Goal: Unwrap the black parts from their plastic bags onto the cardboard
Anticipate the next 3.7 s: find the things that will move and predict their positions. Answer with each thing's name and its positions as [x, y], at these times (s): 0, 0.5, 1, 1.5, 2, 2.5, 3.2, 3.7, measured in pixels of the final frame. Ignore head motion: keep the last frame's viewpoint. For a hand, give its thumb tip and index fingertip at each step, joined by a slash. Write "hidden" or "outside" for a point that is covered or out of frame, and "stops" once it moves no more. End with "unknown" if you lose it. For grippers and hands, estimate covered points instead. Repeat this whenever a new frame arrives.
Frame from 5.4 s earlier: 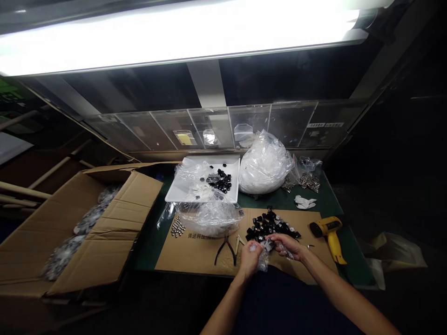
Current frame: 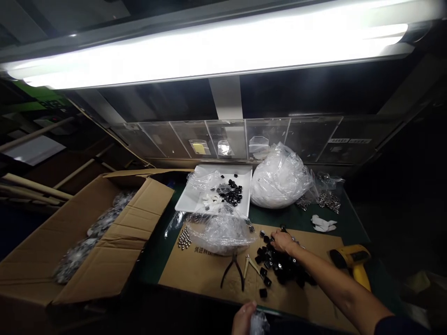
bunch of small clear plastic wrappers: [259, 323] outside [268, 314] [278, 292] [276, 296] [274, 293] stops
small crumpled clear plastic wrappers: hidden hidden hidden hidden [301, 299] [299, 291] [299, 298] [297, 287]
left hand: [257, 302]/[256, 306] [255, 311]/[254, 317] unknown
right hand: [273, 242]/[273, 238] [264, 237]/[263, 235] [276, 278]/[279, 277] [288, 282]/[291, 280] [289, 275]/[289, 276] [294, 268]/[291, 272] [286, 276]/[285, 279] [295, 267]/[292, 270]

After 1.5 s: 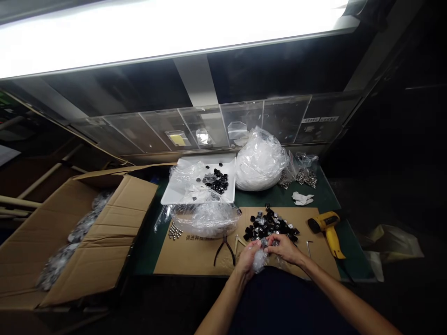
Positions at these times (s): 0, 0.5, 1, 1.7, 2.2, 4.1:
small crumpled clear plastic wrappers: hidden [278, 261] [278, 256] [278, 261] [277, 253] [276, 242]
right hand: [267, 250]/[270, 248] [268, 244]/[269, 245] [273, 238]/[271, 242] [267, 246]/[267, 249] [275, 237]/[272, 241] [266, 225]/[266, 228]

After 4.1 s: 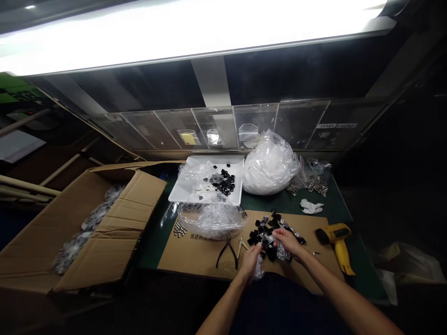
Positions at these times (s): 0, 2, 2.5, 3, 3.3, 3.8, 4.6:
small crumpled clear plastic wrappers: [282, 251] hidden hidden [281, 255] [286, 261] [285, 268] [293, 264]
left hand: [261, 243]/[263, 246] [252, 245]/[248, 250] unknown
right hand: [273, 233]/[273, 235] [260, 226]/[260, 222] unknown

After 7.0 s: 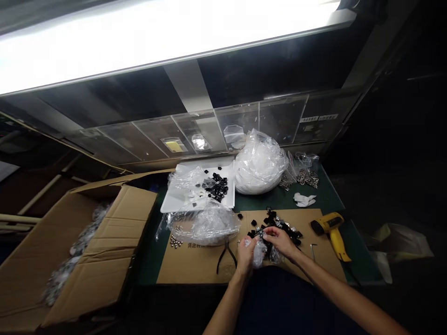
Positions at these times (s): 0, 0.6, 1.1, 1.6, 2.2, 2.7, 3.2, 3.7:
bunch of small clear plastic wrappers: hidden [258, 264] [255, 265] [259, 262] [263, 259] [268, 255] [267, 255] [264, 254]
small crumpled clear plastic wrappers: [276, 254] [278, 255] [280, 262] [282, 257] [289, 263] hidden hidden hidden
right hand: [264, 236]/[264, 232] [266, 239]/[266, 237] [266, 242]/[264, 234] [276, 239]/[274, 239] [281, 241]/[280, 245] [272, 230]/[267, 229] [248, 265]/[243, 238] [266, 256]/[260, 243]

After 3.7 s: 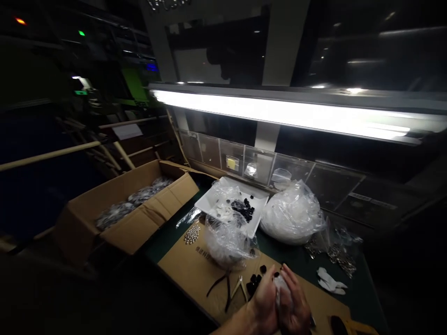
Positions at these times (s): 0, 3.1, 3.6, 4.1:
medium clear plastic bag of wrappers: [229, 244] [214, 241] [212, 239] [210, 236]
left hand: [276, 264]/[296, 286] [208, 248]/[210, 254] unknown

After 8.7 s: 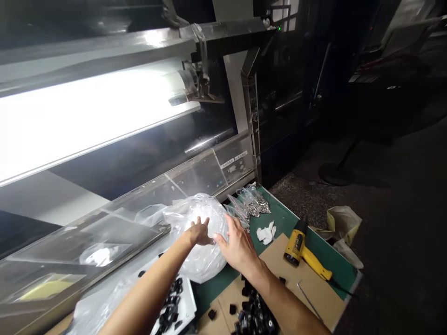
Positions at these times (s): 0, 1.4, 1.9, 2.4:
large plastic bag stuffed with whitish wrappers: [199, 237] [206, 231] stops
right hand: [219, 236]/[225, 214] [276, 219]/[275, 220] [278, 219]/[276, 220] [272, 233]/[272, 234]

